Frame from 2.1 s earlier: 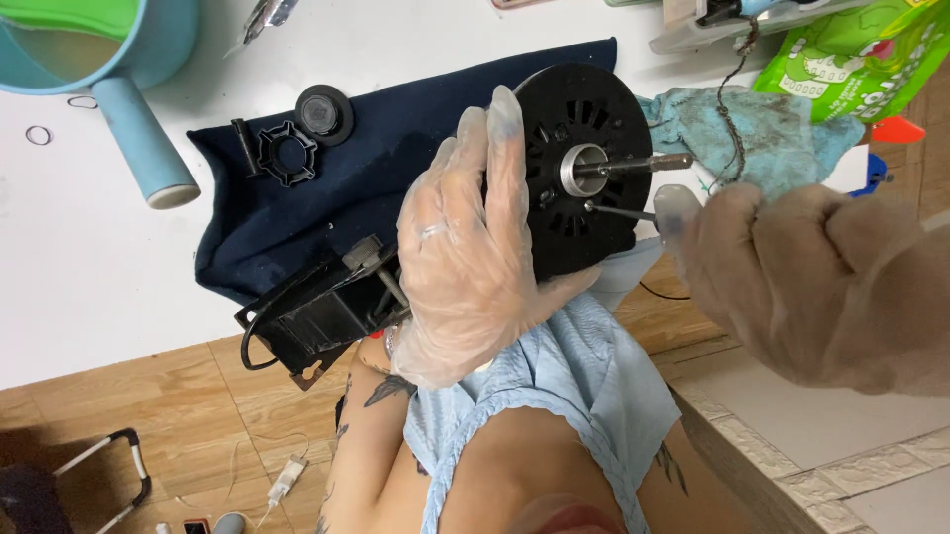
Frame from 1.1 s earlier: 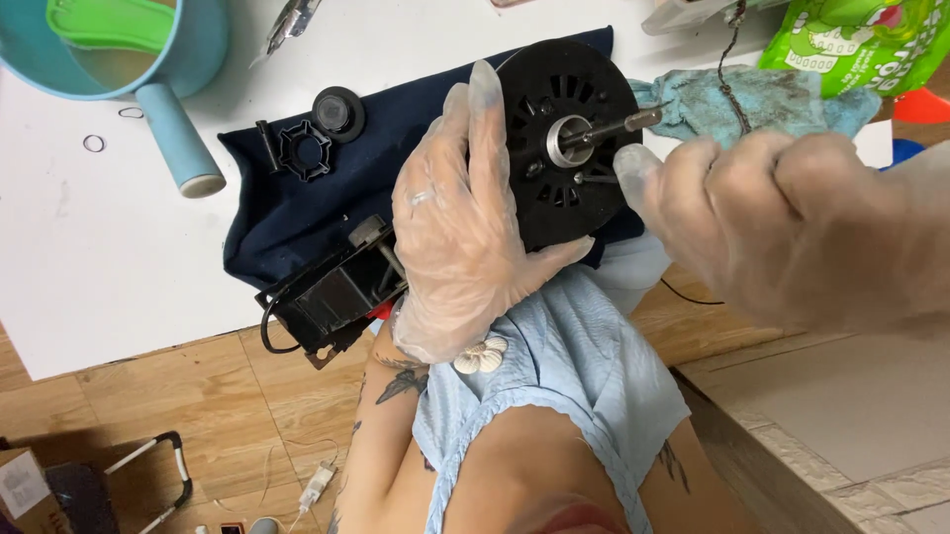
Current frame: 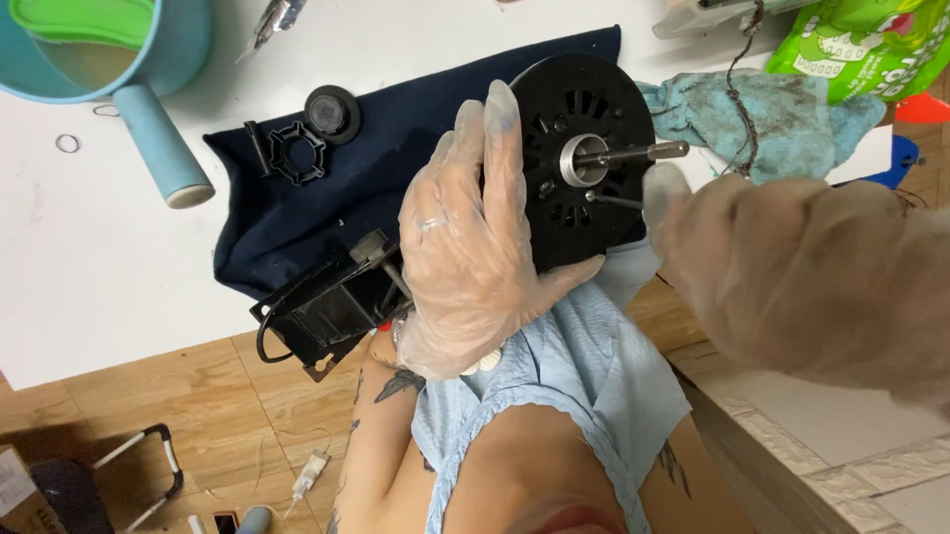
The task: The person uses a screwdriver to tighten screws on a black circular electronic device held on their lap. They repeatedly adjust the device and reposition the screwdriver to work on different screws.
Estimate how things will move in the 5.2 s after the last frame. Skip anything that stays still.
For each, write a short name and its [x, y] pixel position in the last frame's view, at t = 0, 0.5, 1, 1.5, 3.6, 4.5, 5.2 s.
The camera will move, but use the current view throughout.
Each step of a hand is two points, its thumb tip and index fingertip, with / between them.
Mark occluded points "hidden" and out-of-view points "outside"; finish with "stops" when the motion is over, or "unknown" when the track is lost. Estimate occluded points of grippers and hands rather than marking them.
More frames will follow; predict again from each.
blue-handled screwdriver: [668, 209] [702, 210] [686, 200] [672, 217] [652, 160] stops
left hand: [591, 258]/[497, 105] [595, 256]/[504, 102] [593, 254]/[501, 101] [594, 255]/[498, 90] [604, 263]/[521, 113] [459, 373]/[374, 360] [365, 356]/[290, 284]
right hand: [694, 196]/[742, 188] [727, 224]/[741, 180] [765, 205]/[769, 225] [686, 225]/[665, 198] outside [545, 229]/[657, 178] [510, 206]/[586, 141]

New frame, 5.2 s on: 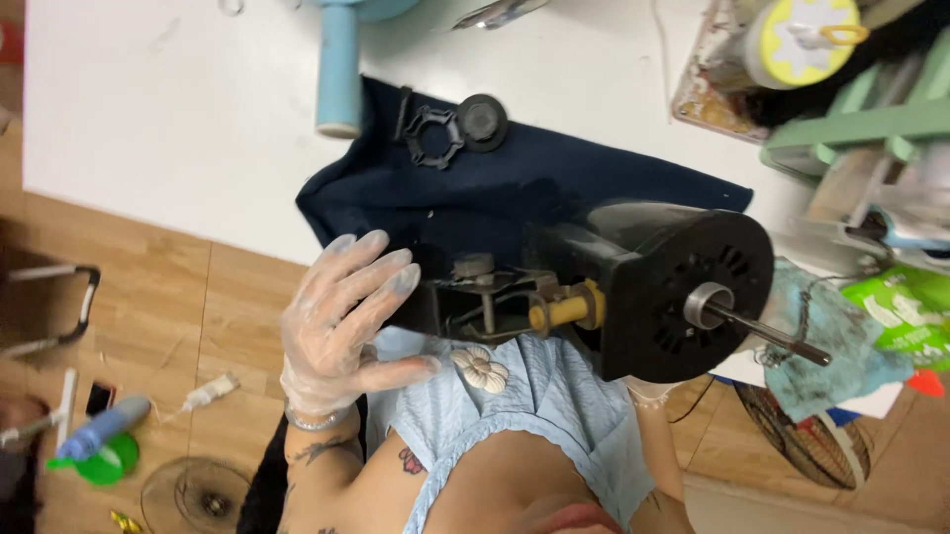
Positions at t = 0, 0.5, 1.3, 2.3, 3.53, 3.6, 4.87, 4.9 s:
black fan motor assembly: [616, 297] [582, 294] stops
left hand: [434, 374]/[408, 280] [420, 420]/[378, 352] outside/[581, 531] [523, 477]/[549, 490] [472, 306]/[488, 265] [508, 262]/[541, 211] [667, 105]/[662, 101] [666, 103]/[661, 101]
right hand: [583, 292]/[685, 285] [632, 335]/[736, 355] outside/[552, 517] outside/[527, 459] [679, 311]/[705, 281] [677, 304]/[712, 282] [704, 316]/[720, 308] [703, 316]/[719, 309]

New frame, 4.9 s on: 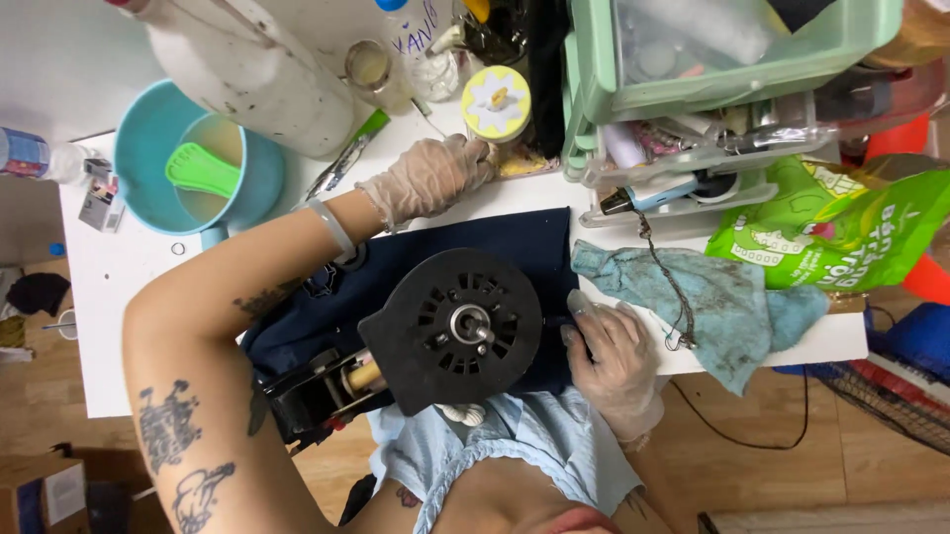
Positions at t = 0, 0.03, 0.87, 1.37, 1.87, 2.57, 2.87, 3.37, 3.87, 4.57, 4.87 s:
black fan motor assembly: [411, 347] [411, 347] [411, 347] [411, 347] [411, 347] [411, 347] [419, 359] [441, 332] [440, 333] stops
blue-handled screwdriver: [564, 322] [564, 322] [560, 334] [585, 349] [611, 370] [590, 453] [590, 485] [560, 453] [534, 462] [520, 404] [511, 415]
left hand: [473, 175]/[473, 174] [473, 174]/[473, 174] [491, 196]/[498, 174] [469, 176]/[482, 160] unknown
right hand: [570, 326]/[575, 313] [569, 326]/[575, 314] [550, 340]/[560, 318] [583, 350]/[588, 338] [608, 383]/[614, 355] [556, 521]/[586, 450] [568, 500]/[583, 475] outside/[615, 472] outside/[609, 516] [644, 474]/[597, 421] [642, 484]/[574, 428]

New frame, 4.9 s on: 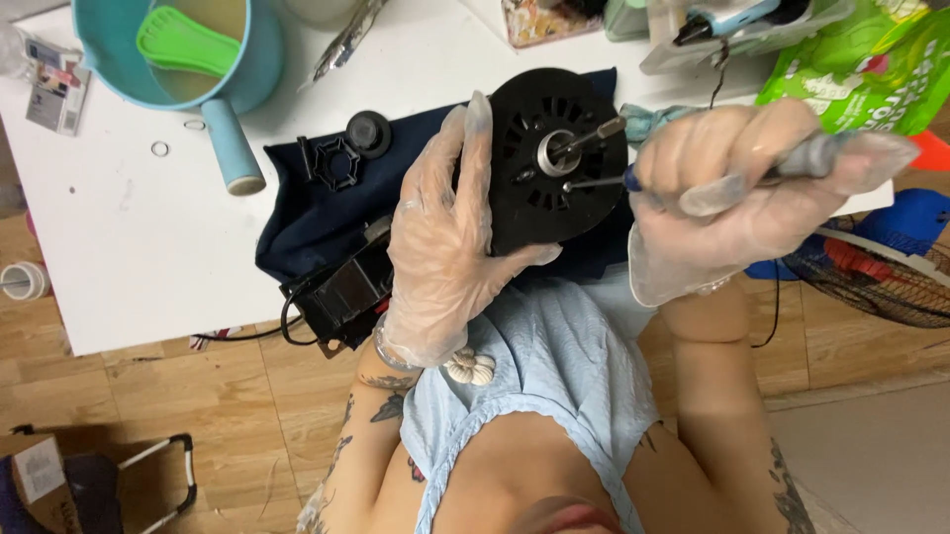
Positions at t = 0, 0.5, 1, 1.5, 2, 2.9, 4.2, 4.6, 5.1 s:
blue-handled screwdriver: [665, 175] [662, 157] [667, 163] [655, 159] [656, 164] [675, 158] [652, 194] [628, 190] [647, 206]
left hand: [560, 253]/[479, 113] [561, 249]/[479, 108] [558, 252]/[480, 107] [560, 242]/[475, 101] [559, 246]/[478, 103] [560, 251]/[475, 116] [570, 244]/[481, 110] [574, 230]/[480, 116] [566, 230]/[478, 111]
right hand: [875, 166]/[733, 182] [796, 140]/[718, 153] [708, 135]/[717, 161] [797, 92]/[759, 133] [753, 213]/[703, 216] [738, 152]/[711, 124] [668, 199]/[712, 202] [702, 188]/[618, 165] [678, 228]/[701, 223]

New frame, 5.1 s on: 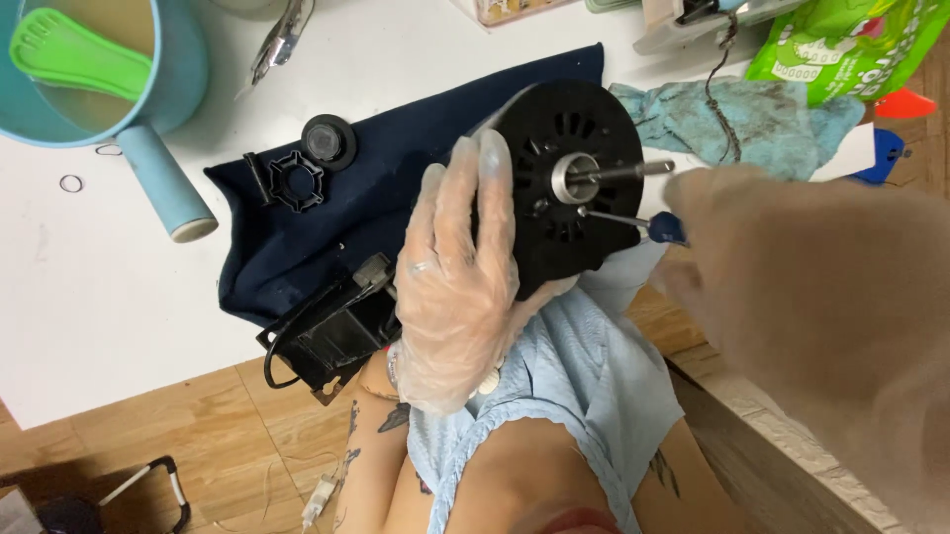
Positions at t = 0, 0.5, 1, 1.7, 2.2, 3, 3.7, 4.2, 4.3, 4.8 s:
black fan motor assembly: [512, 223] [513, 211] [520, 224] [516, 206] [532, 227] [500, 216] stops
blue-handled screwdriver: [671, 228] [666, 225] [657, 222] [668, 214] [863, 148] [643, 182] [625, 197] [635, 192] [639, 189] [646, 182]
left hand: [584, 257]/[493, 154] [480, 174]/[494, 140] [587, 275]/[503, 156] [587, 251]/[490, 139] [592, 271]/[520, 156] [467, 266]/[427, 161] outside [508, 19]/[495, 3] [497, 20]/[477, 9] [491, 5]/outside
right hand: [708, 254]/[731, 245] [753, 233]/[754, 257] [791, 207]/[734, 185] [846, 303]/[738, 238] [812, 185]/[818, 130] [632, 197]/[616, 184] [613, 206]/[605, 192] [622, 204]/[614, 189] [626, 201]/[616, 185] [629, 196]/[625, 178]

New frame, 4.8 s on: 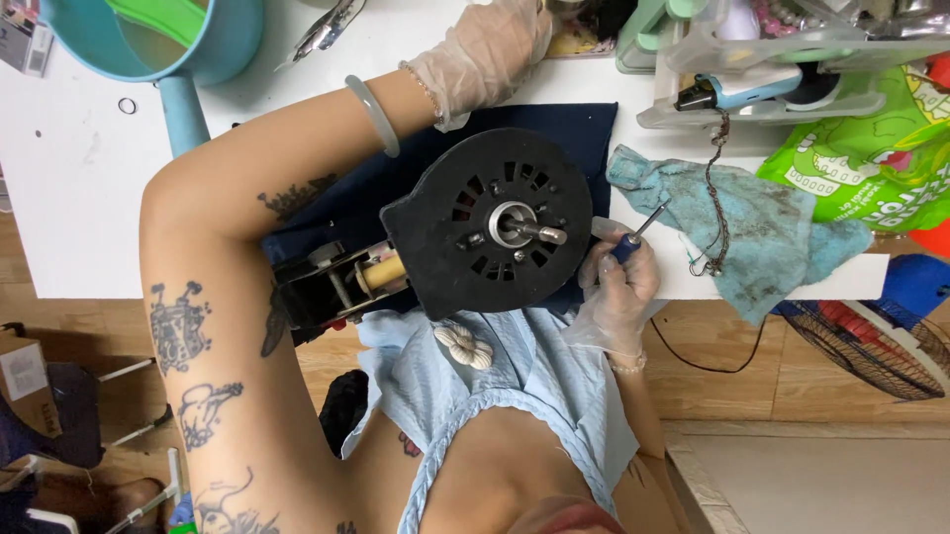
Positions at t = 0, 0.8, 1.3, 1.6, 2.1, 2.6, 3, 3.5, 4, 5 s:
left hand: [533, 40]/[533, 28] [526, 68]/[512, 76] [509, 193]/[523, 184] [506, 190]/[509, 181] [497, 160]/[497, 157] [507, 184]/[517, 171] [508, 178]/[494, 174] [503, 169]/[511, 151] [516, 192]/[527, 170] [496, 154]/[494, 153]

